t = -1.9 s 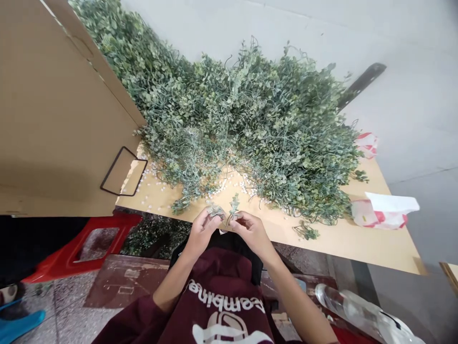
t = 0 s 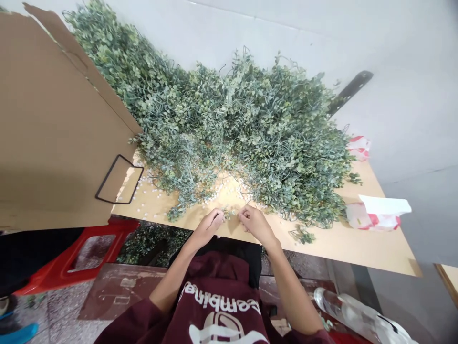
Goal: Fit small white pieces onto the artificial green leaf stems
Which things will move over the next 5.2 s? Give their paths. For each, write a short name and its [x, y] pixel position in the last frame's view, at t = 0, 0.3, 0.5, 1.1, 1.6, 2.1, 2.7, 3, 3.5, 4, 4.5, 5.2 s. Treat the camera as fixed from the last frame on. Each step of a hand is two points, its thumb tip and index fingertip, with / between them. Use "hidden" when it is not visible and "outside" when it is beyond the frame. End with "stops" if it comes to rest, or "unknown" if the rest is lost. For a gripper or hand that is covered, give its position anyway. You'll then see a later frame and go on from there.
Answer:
small green leaf sprig: [227, 214] [228, 216] [229, 215] [223, 214] [226, 214] [225, 213] [228, 218] [226, 222] [227, 216] [233, 195] stops
left hand: [223, 214]/[223, 221] [224, 208]/[224, 216] [224, 210]/[224, 217] [219, 212]/[221, 220] [221, 214]/[220, 222] [219, 212]/[220, 221] [222, 214]/[221, 223] [223, 215]/[224, 224] [225, 210]/[227, 219] [230, 189]/[229, 197] stops
right hand: [241, 215]/[240, 217] [245, 213]/[244, 218] [239, 212]/[241, 218] [230, 209]/[228, 210] [232, 209]/[230, 210] [234, 207]/[233, 207] [234, 211]/[233, 214] [230, 213]/[228, 215] [229, 207]/[228, 210] [237, 187]/[236, 188] stops

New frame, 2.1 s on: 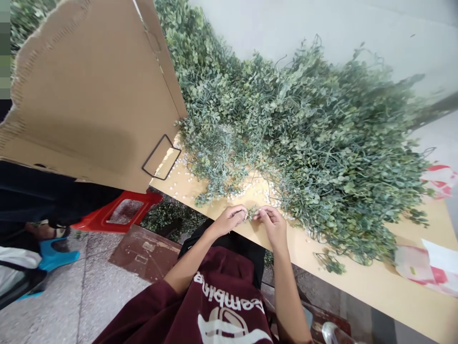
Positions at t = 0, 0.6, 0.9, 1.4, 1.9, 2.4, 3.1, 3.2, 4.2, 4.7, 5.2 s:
small green leaf sprig: [250, 214] [253, 220] [250, 222] [252, 217] [262, 198] stops
left hand: [246, 212]/[244, 220] [249, 214]/[245, 222] [250, 215]/[247, 224] [252, 211]/[251, 220] [261, 191]/[257, 199] [263, 193]/[259, 202] stops
right hand: [262, 211]/[260, 210] [261, 214]/[258, 216] [256, 215]/[253, 217] [257, 209]/[254, 212] [269, 190]/[267, 192] [268, 192]/[265, 195] [267, 192]/[265, 195] [267, 192]/[265, 195] [265, 195]/[263, 198] stops

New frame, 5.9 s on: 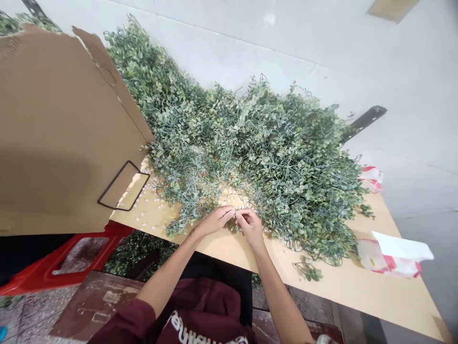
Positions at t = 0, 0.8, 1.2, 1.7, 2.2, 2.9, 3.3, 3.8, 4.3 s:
small green leaf sprig: [234, 219] [234, 218] [225, 231] stops
left hand: [236, 212]/[231, 222] [233, 213]/[230, 221] [228, 236]/[221, 236] [228, 236]/[232, 235] [226, 234]/[228, 238] stops
right hand: [237, 214]/[236, 216] [245, 212]/[241, 211] [237, 211]/[234, 211] [240, 220]/[240, 222] [237, 235]/[236, 231] [232, 234]/[231, 233] stops

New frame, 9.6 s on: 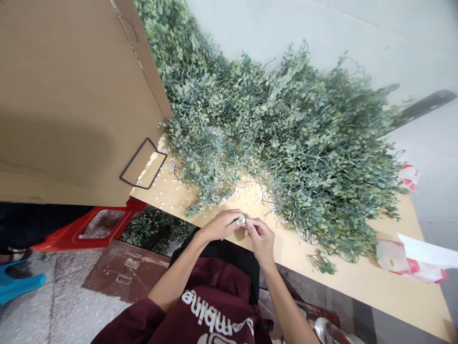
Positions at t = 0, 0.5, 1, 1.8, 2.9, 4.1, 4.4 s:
small green leaf sprig: [241, 221] [241, 220] [242, 220] [243, 220] [250, 208] [250, 212] [250, 213]
left hand: [246, 221]/[243, 228] [246, 220]/[242, 228] [246, 219]/[242, 228] [248, 226]/[251, 213] [251, 208]/[251, 208] [248, 210]/[252, 213] [247, 209]/[251, 213]
right hand: [249, 223]/[244, 221] [247, 225]/[242, 221] [248, 225]/[246, 225] [267, 214]/[264, 215] [262, 211]/[259, 210] [259, 210]/[257, 216] [259, 210]/[257, 216]

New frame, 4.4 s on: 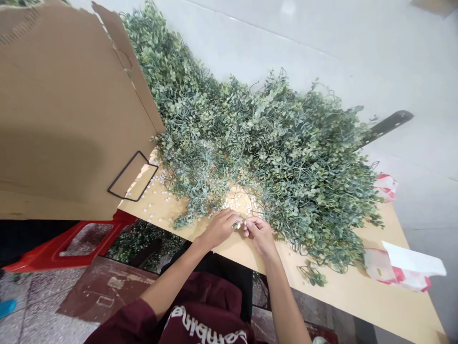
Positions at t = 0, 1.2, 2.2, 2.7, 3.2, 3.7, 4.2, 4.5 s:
right hand: [247, 220]/[245, 227] [246, 221]/[245, 227] [245, 221]/[245, 226] [246, 220]/[245, 225] [247, 219]/[244, 224] [246, 220]/[244, 218] [244, 225]/[238, 219] [240, 231]/[236, 216]

